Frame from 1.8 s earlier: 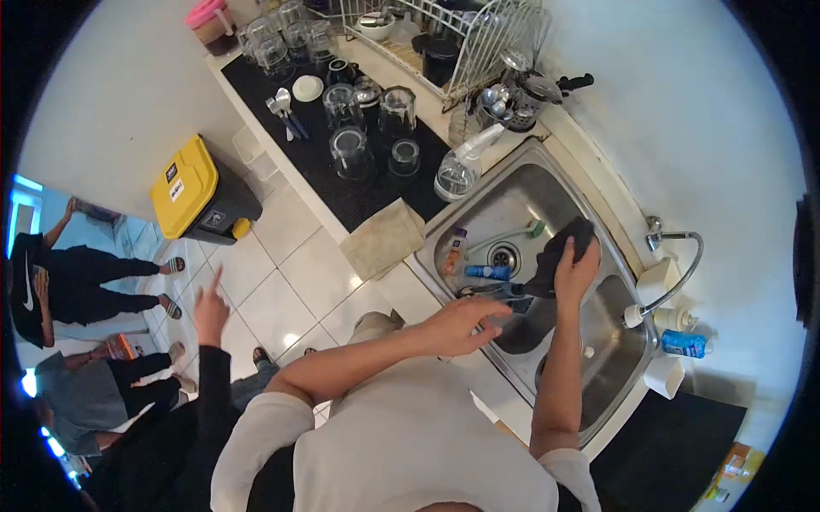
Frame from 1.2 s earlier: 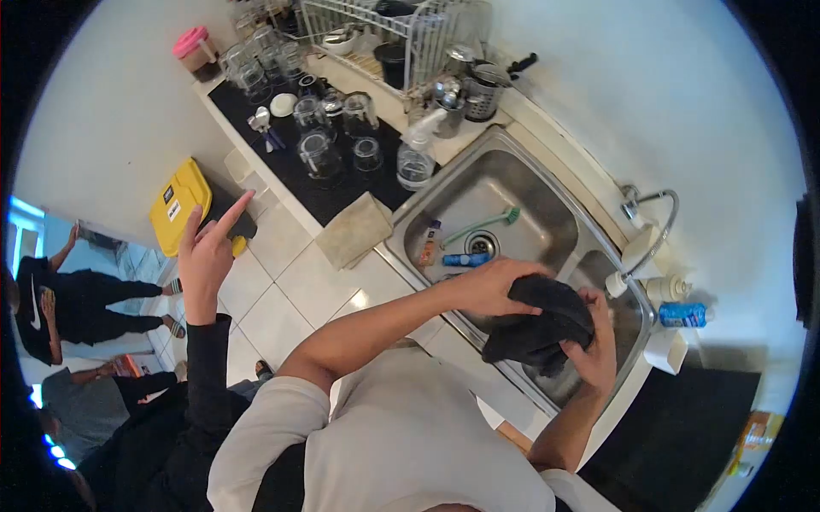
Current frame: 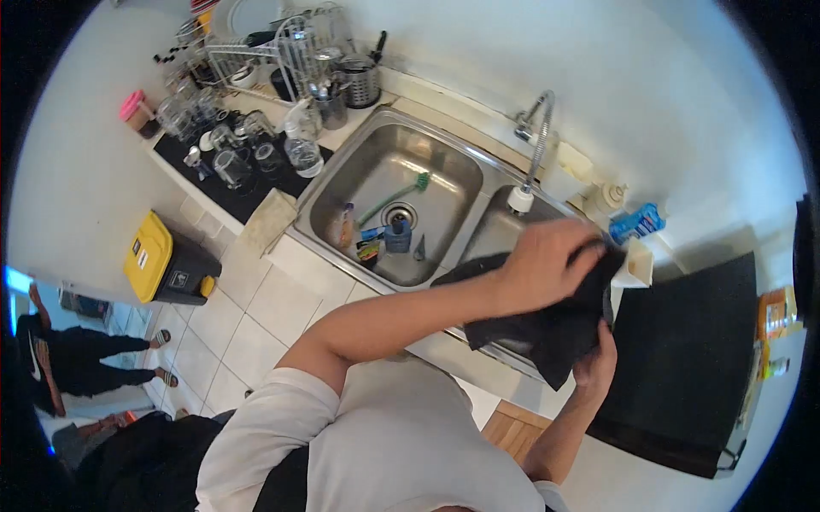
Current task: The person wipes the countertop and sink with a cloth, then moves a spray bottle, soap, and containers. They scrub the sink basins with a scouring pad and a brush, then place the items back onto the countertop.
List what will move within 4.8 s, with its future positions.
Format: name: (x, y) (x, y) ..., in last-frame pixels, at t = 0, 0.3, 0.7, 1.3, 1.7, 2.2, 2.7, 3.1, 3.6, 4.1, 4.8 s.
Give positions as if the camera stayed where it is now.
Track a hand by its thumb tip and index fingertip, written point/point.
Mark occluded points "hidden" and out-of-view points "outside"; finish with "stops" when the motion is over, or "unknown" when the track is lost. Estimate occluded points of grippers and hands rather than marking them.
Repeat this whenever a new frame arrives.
black cloth: (551, 317) (546, 286) (553, 324) (498, 373) (498, 376) (477, 359) stops
blue bottle with black cap: (398, 234) (398, 234) (398, 234) (398, 234) (398, 234) (398, 234) (400, 232) (404, 207) (396, 88) (395, 86) (391, 79)
left hand: (596, 252)/(594, 238) (535, 363)/(562, 334) (399, 318)/(419, 291) (315, 266)/(328, 245) (320, 270)/(342, 246) (284, 152)/(285, 141) (329, 255)/(330, 240) (319, 245)/(313, 225) stops
right hand: (607, 318)/(593, 308) (590, 285)/(588, 269) (634, 323)/(627, 307) (535, 368)/(544, 372) (542, 374)/(550, 377) (587, 316)/(596, 312) (398, 232)/(402, 213) (402, 199)/(408, 184) (394, 82)/(398, 68) (395, 79)/(398, 58) (421, 248)/(427, 240)

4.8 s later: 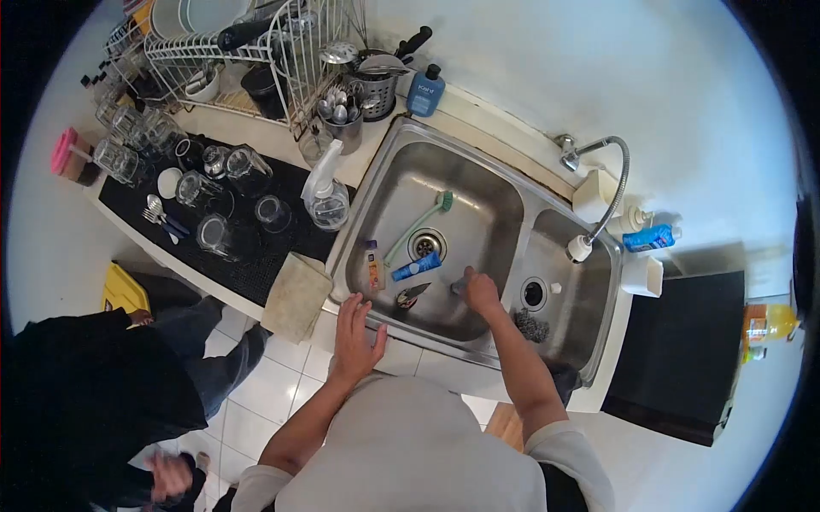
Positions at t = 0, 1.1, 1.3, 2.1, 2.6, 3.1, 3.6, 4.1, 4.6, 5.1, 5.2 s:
black and green tube: (410, 296) (410, 296) (410, 296) (410, 296) (409, 296) (466, 168) (456, 114) (460, 115) stops
small orange bottle with purple cap: (374, 266) (374, 266) (374, 266) (374, 266) (374, 266) (374, 266) (374, 266) (374, 266) (374, 266) (375, 258) (386, 249)
right hand: (466, 287)/(470, 276) (440, 128)/(456, 106) (431, 95)/(447, 75) (444, 99)/(446, 78) (422, 293)/(413, 280) (483, 167)/(487, 163) (469, 104)/(470, 101) (472, 106)/(471, 100) (417, 187)/(422, 187) (370, 264)/(385, 254) (382, 256)/(388, 251)

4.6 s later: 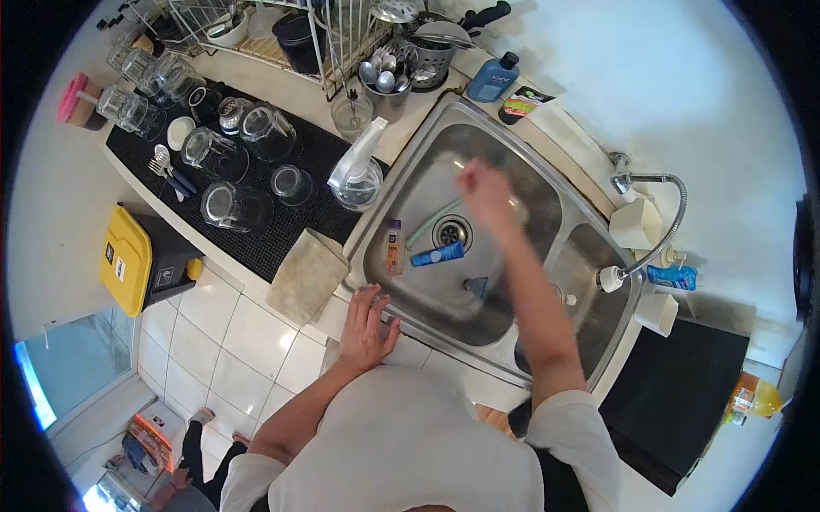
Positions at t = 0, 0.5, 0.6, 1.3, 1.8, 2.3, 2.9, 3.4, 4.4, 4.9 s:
small orange bottle with purple cap: (393, 247) (397, 240) (412, 236) (556, 127) (545, 128) stops
short gray-blue tube: (477, 287) (477, 287) (477, 287) (477, 287) (477, 287) (476, 289) (559, 177) (562, 142) stops
bright blue tube: (437, 255) (437, 255) (437, 255) (437, 255) (437, 255) (437, 255) (437, 255) (437, 255) (446, 252) (601, 178)
right hand: (459, 178)/(464, 178) (391, 247)/(408, 237) (407, 245)/(412, 238) (549, 133)/(555, 124) (544, 143)/(556, 131) (491, 290)/(485, 281) (566, 184)/(573, 182) (572, 142)/(574, 134) (462, 258)/(460, 245) (607, 175)/(610, 164)

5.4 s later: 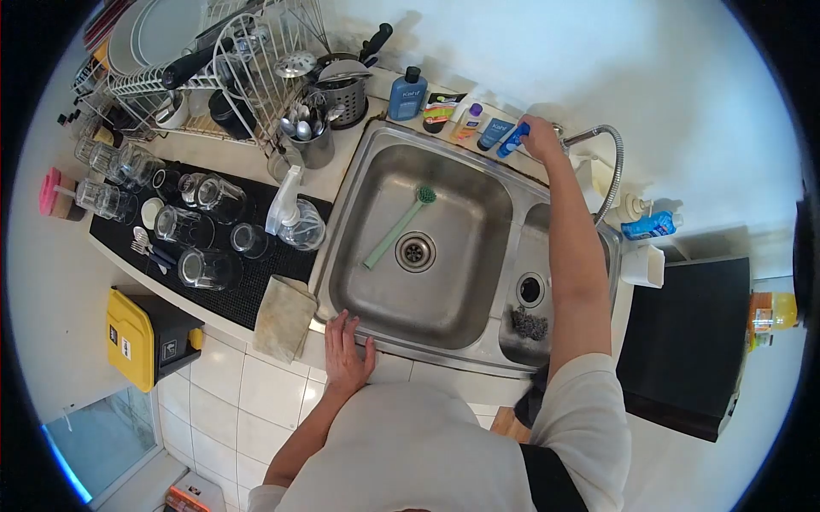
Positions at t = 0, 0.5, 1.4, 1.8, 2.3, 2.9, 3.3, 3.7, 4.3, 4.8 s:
green dish brush: (400, 225) (400, 225) (429, 227) (453, 220) (435, 246) (450, 263) (558, 302) (595, 316) (561, 322) (498, 347)
left hand: (369, 340)/(355, 319) (369, 340)/(355, 320) (369, 342)/(354, 321) (368, 344)/(353, 324) (369, 345)/(352, 324) (373, 345)/(359, 325) (375, 343)/(362, 324) (380, 340)/(366, 322) (523, 360)/(528, 331) (526, 357)/(527, 350)
right hand: (521, 138)/(520, 124) (460, 183)/(458, 177) (417, 261)/(420, 268) (446, 278)/(448, 283) (441, 296)/(453, 295) (452, 325)/(460, 319) (537, 334)/(539, 325) (614, 312)/(608, 307) (571, 340)/(571, 324) (609, 273)/(614, 261)

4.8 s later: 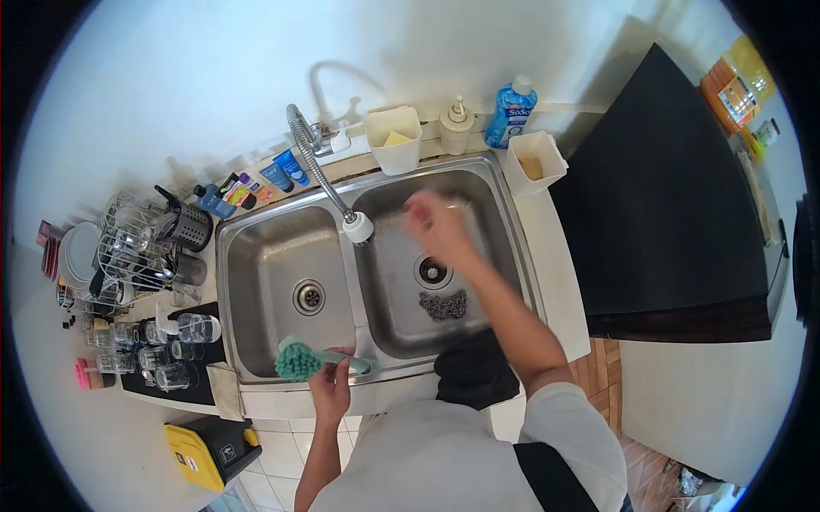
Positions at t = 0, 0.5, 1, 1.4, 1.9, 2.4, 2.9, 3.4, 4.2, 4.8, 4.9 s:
green dish brush: (318, 360) (306, 376) (309, 380) (312, 379) (317, 378) (317, 378) (317, 380) (322, 383) (321, 383) (332, 371) (330, 370)
cream pump soap dispenser: (456, 127) (456, 121) (465, 118) (468, 117) (460, 119) (441, 123) (438, 129) stops
white container with tan soap: (534, 163) (534, 163) (534, 163) (534, 163) (534, 163) (534, 163) (534, 163) (534, 163) (551, 164) (547, 182) (543, 183)
left hand: (346, 360)/(346, 353) (336, 373)/(333, 364) (339, 375)/(336, 366) (342, 375)/(337, 365) (346, 377)/(344, 368) (348, 378)/(347, 369) (345, 380)/(343, 371) (346, 384)/(347, 377) (347, 383)/(347, 375) (355, 373)/(356, 366) (355, 372)/(356, 366)
right hand: (408, 223)/(409, 205) (444, 135)/(473, 109) (452, 129)/(480, 107) (456, 129)/(482, 107) (447, 132)/(479, 107) (429, 137)/(461, 108) (417, 134)/(422, 143) (405, 132)/(401, 149) (503, 132)/(529, 117) (531, 198)/(570, 153) (527, 162)/(572, 125)

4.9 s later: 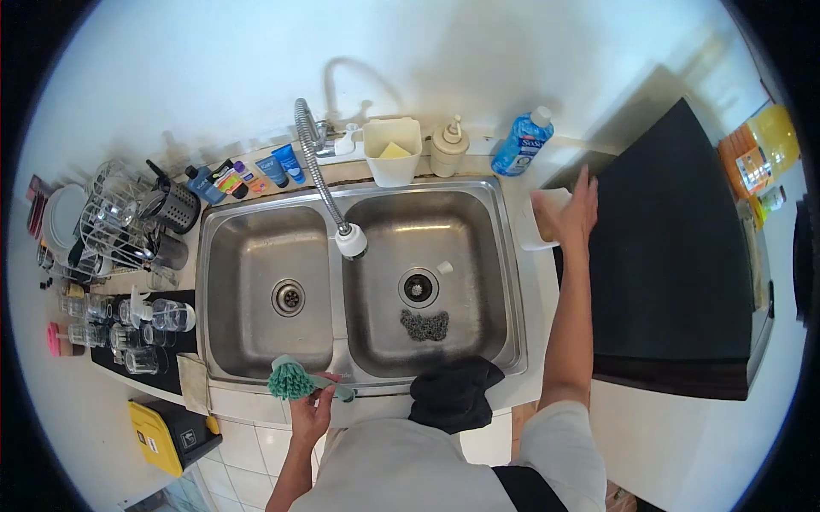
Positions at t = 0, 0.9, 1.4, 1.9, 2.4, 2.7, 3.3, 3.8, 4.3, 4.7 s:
green dish brush: (305, 383) (306, 379) (307, 383) (318, 376) (400, 333) (464, 270) (496, 135) (493, 136) (493, 142) (495, 147)
blue mouthwash bottle with white cap: (523, 142) (529, 147) (528, 147) (526, 148) (517, 161) stops
left hand: (330, 388)/(332, 381) (333, 384)/(332, 375) (333, 388)/(332, 379) (340, 388)/(340, 382) (385, 357)/(381, 342) (378, 353)/(367, 331) (299, 407)/(297, 400) stops
right hand: (534, 197)/(586, 167) (519, 135)/(557, 123) (518, 135)/(557, 122) (522, 129)/(554, 114) (404, 365)/(406, 298) (481, 249)/(503, 212) (503, 113)/(519, 95) (494, 117)/(512, 92) (491, 120)/(520, 87) (497, 129)/(518, 94)

